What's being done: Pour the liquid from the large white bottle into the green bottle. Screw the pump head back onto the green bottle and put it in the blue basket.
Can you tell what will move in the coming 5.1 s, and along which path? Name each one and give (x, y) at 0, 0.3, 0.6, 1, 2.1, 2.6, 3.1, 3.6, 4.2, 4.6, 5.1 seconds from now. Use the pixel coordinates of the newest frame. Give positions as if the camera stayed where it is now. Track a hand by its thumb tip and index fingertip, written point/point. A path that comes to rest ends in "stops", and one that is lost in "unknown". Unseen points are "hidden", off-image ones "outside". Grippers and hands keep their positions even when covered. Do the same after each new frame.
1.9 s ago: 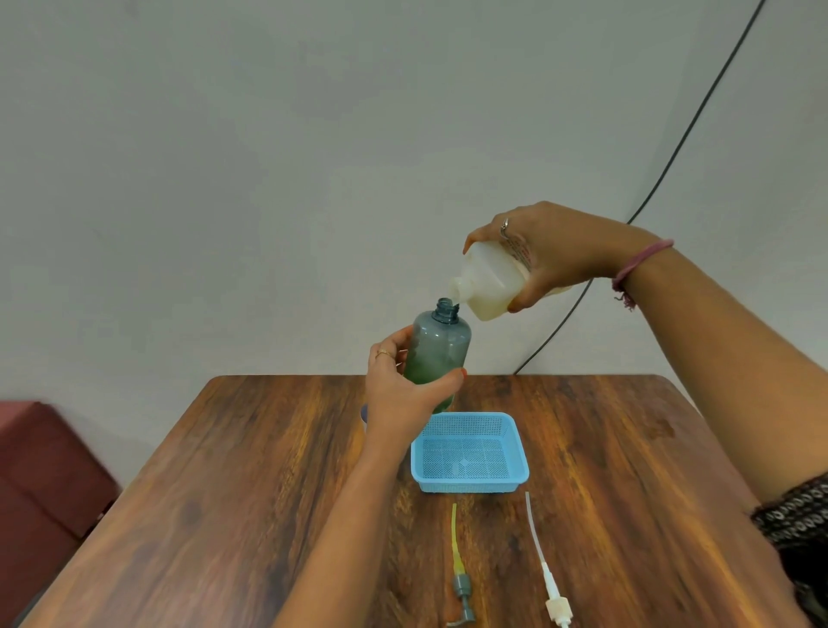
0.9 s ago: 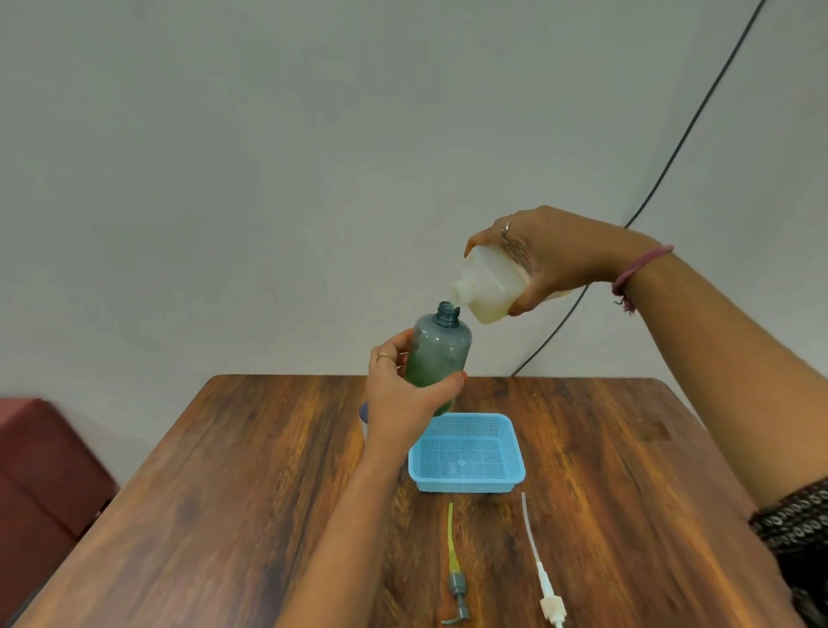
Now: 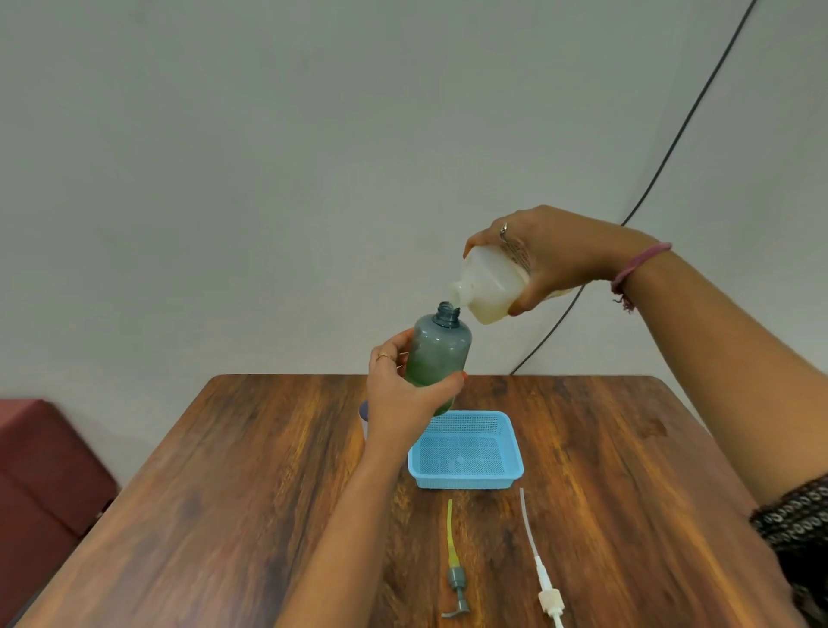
large white bottle: (502, 281) (502, 284) (500, 291) (497, 313) (490, 526) (501, 533) stops
green bottle: (437, 357) (436, 360) (433, 364) (424, 375) (363, 480) (361, 503) (368, 503) (366, 502) (377, 478) (410, 442) (442, 400)
green pump head with yellow tube: (457, 575) (457, 575) (457, 575) (457, 575) (457, 575) (457, 575) (457, 575) (454, 571) (452, 472) (506, 310) (478, 306)
left hand: (464, 376)/(418, 331) (464, 380)/(420, 338) (460, 382)/(414, 339) (452, 393)/(402, 349) (385, 506)/(345, 459) (380, 535)/(346, 484) (385, 536)/(353, 485) (383, 532)/(351, 484) (397, 507)/(359, 460) (434, 462)/(390, 419) (468, 416)/(423, 373)
right hand: (510, 312)/(466, 250) (509, 314)/(464, 252) (504, 320)/(463, 257) (495, 344)/(466, 280) (486, 550)/(489, 489) (518, 563)/(513, 494) outside/(505, 613) (461, 616)/(433, 580) (452, 487)/(443, 457) (518, 303)/(515, 282) (489, 300)/(481, 278)

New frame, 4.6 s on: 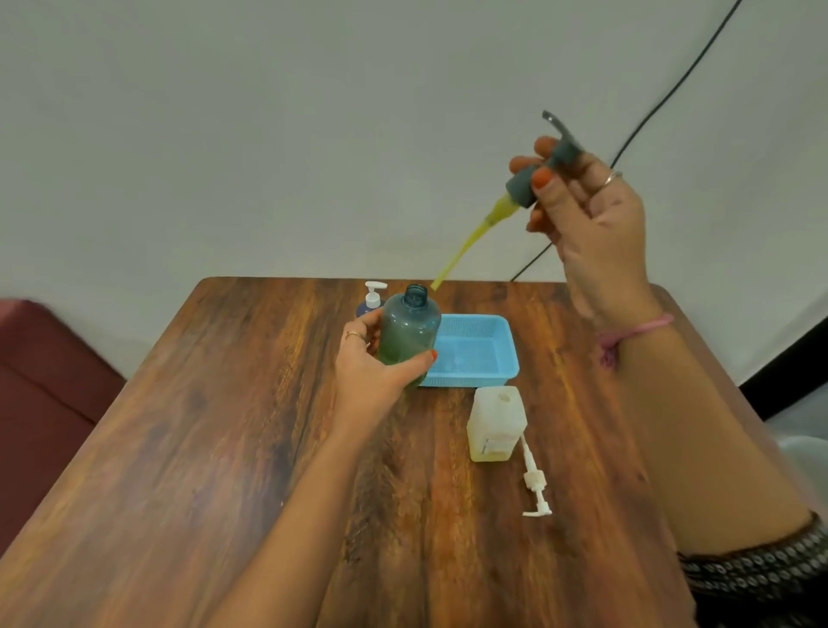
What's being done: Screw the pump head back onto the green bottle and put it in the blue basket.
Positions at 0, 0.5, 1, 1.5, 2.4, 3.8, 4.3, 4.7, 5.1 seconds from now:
green bottle: (409, 335) (445, 292) (467, 269) (472, 275) (480, 270) (480, 273) (476, 274) stops
green pump head with yellow tube: (524, 186) (492, 183) (482, 200) (484, 206) (497, 197) (495, 202) (492, 201) stops
left hand: (433, 355)/(388, 312) (472, 309)/(424, 263) (494, 281)/(443, 233) (499, 289)/(447, 241) (504, 287)/(456, 239) (506, 289)/(455, 238) (501, 289)/(451, 239) stops
right hand: (542, 174)/(539, 148) (506, 172)/(498, 144) (498, 188)/(474, 161) (496, 213)/(496, 178) (485, 211)/(475, 188) (499, 211)/(487, 174) (505, 202)/(485, 174) (498, 207)/(486, 176) (494, 211)/(487, 176)

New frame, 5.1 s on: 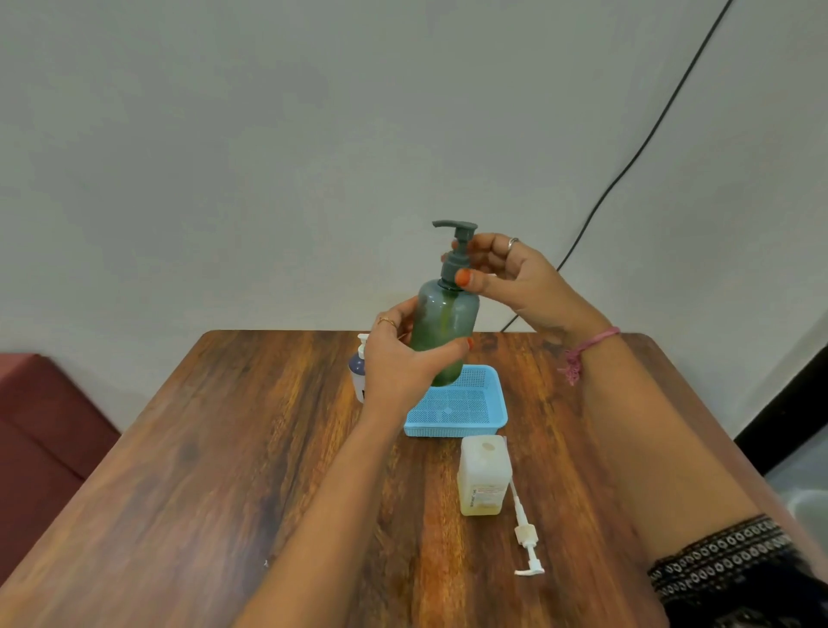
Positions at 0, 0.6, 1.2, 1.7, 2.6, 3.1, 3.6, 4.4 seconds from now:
green bottle: (444, 328) (441, 327) (445, 327) (449, 329) (438, 339) (440, 347) (425, 362) (420, 389)
green pump head with yellow tube: (455, 267) (452, 267) (456, 268) (459, 272) (441, 278) (450, 299) (431, 336) (424, 372)
left hand: (469, 341)/(422, 297) (466, 341)/(421, 298) (469, 341)/(425, 300) (471, 342)/(428, 302) (460, 352)/(421, 315) (448, 372)/(424, 326) (386, 406)/(374, 388) (374, 445)/(371, 434)
right hand: (458, 274)/(453, 245) (444, 283)/(445, 252) (436, 283)/(444, 261) (455, 284)/(440, 260) (424, 296)/(434, 272) (443, 359)/(440, 324) (427, 379)/(423, 356) (430, 404)/(425, 378)

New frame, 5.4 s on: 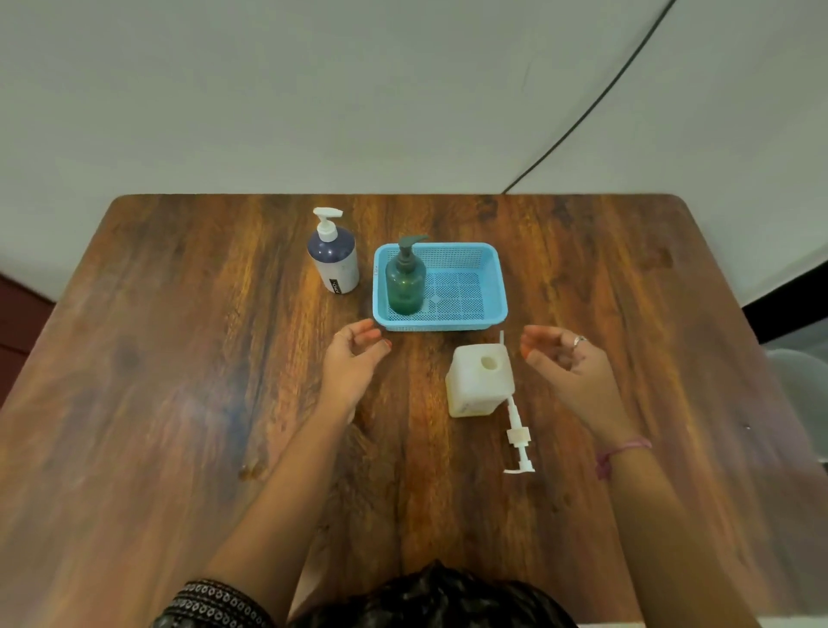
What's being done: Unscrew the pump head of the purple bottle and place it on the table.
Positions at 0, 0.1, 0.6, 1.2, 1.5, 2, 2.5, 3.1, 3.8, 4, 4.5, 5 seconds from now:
purple bottle: (334, 262) (334, 262) (333, 259) (337, 295) (400, 339) (440, 361) (443, 356) (439, 345) (420, 346) (416, 349) (408, 348) (402, 346)
white pump head with white collar: (326, 229) (326, 229) (326, 230) (342, 250) (408, 288) (469, 308) (466, 294) (469, 275) (438, 270) (430, 270) (421, 270) (464, 211)
left hand: (387, 342)/(372, 323) (368, 324)/(335, 310) (356, 274)/(314, 241) (368, 300)/(310, 267) (436, 351)/(370, 304) (494, 381)/(416, 317) (495, 371)/(413, 308) (499, 356)/(408, 292) (478, 356)/(383, 295) (472, 359)/(381, 297) (462, 359)/(375, 297) (456, 361)/(373, 298)
right hand: (529, 353)/(525, 332) (535, 361)/(532, 341) (528, 351)/(525, 330) (510, 336)/(505, 315) (478, 335)/(480, 310) (449, 321)/(482, 298) (472, 301)/(467, 263) (457, 279)/(480, 229) (434, 271)/(457, 212) (451, 270)/(452, 212) (443, 270)/(454, 202) (462, 222)/(486, 170)

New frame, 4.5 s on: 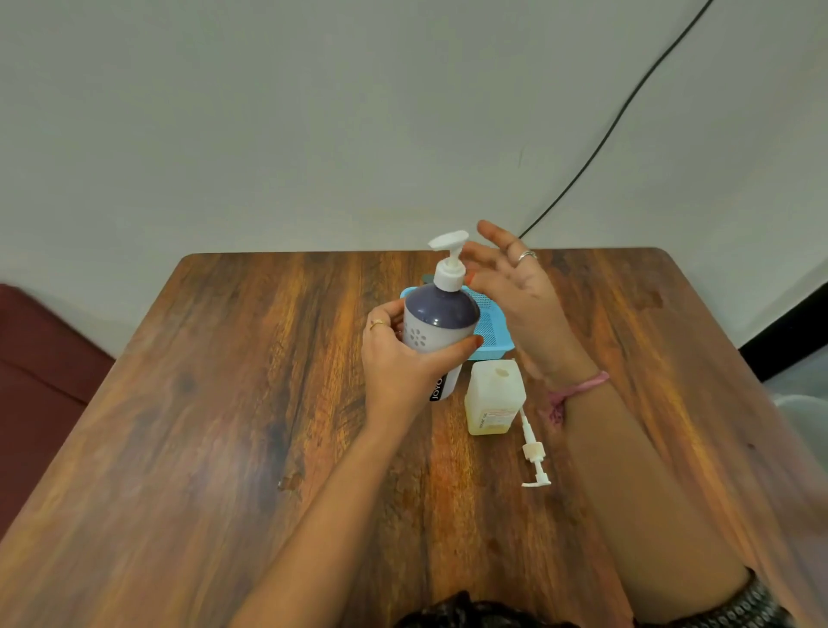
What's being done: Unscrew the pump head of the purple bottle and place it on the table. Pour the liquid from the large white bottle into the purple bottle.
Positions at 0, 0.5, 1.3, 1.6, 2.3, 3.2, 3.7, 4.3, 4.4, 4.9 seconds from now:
large white bottle: (494, 398) (494, 398) (494, 398) (494, 398) (494, 398) (494, 398) (494, 398) (500, 380) (506, 358) (536, 206)
purple bottle: (439, 335) (434, 337) (417, 344) (408, 345) (357, 365) (359, 376) (383, 369) (415, 359) (419, 347) (439, 250)
white pump head with white collar: (449, 273) (477, 233) (545, 204) (553, 224) (450, 444) stops
left hand: (480, 340)/(412, 302) (476, 345)/(411, 305) (451, 356)/(395, 314) (439, 357)/(384, 319) (386, 376)/(336, 338) (387, 387)/(341, 348) (413, 379)/(364, 342) (447, 365)/(392, 330) (448, 356)/(395, 321) (475, 260)/(412, 215)
right hand: (465, 274)/(470, 230) (476, 241)/(492, 210) (544, 200)/(555, 187) (548, 229)/(564, 211) (455, 439)/(455, 447) (445, 443)/(472, 441) (509, 410)/(548, 368) (495, 392)/(507, 354) (500, 370)/(513, 331) (526, 220)/(534, 155)

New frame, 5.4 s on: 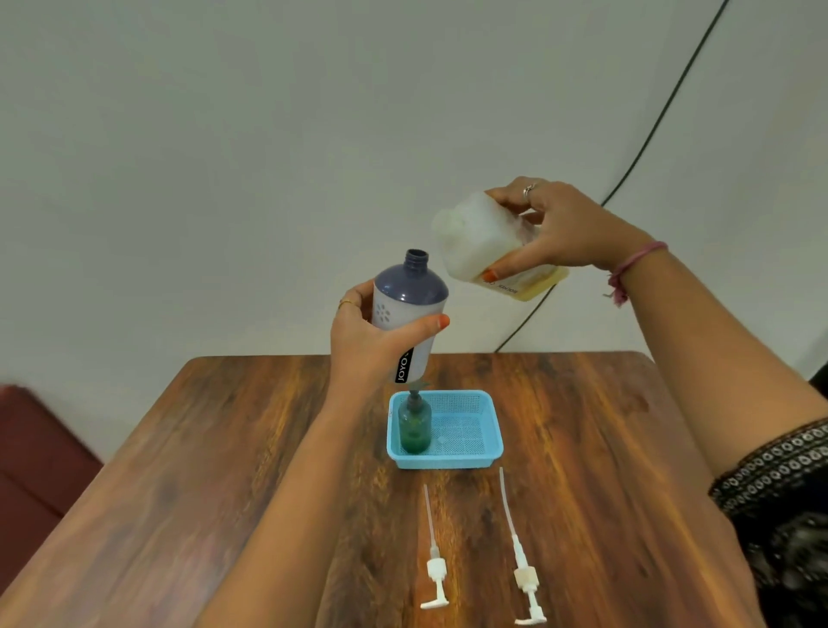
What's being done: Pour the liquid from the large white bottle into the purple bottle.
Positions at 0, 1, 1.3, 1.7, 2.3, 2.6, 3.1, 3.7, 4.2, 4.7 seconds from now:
large white bottle: (495, 245) (479, 218) (478, 214) (475, 209) stops
left hand: (444, 318)/(386, 281) (442, 305)/(380, 265) (442, 304)/(380, 264) (441, 305)/(380, 266) (441, 304)/(380, 264) (440, 304)/(381, 264) (439, 306)/(381, 266) (440, 308)/(381, 269) stops
right hand: (488, 272)/(474, 203) (479, 251)/(453, 176) (479, 247)/(453, 171) (478, 244)/(450, 170) (477, 243)/(448, 170) (475, 242)/(446, 168) (478, 241)/(447, 170) stops

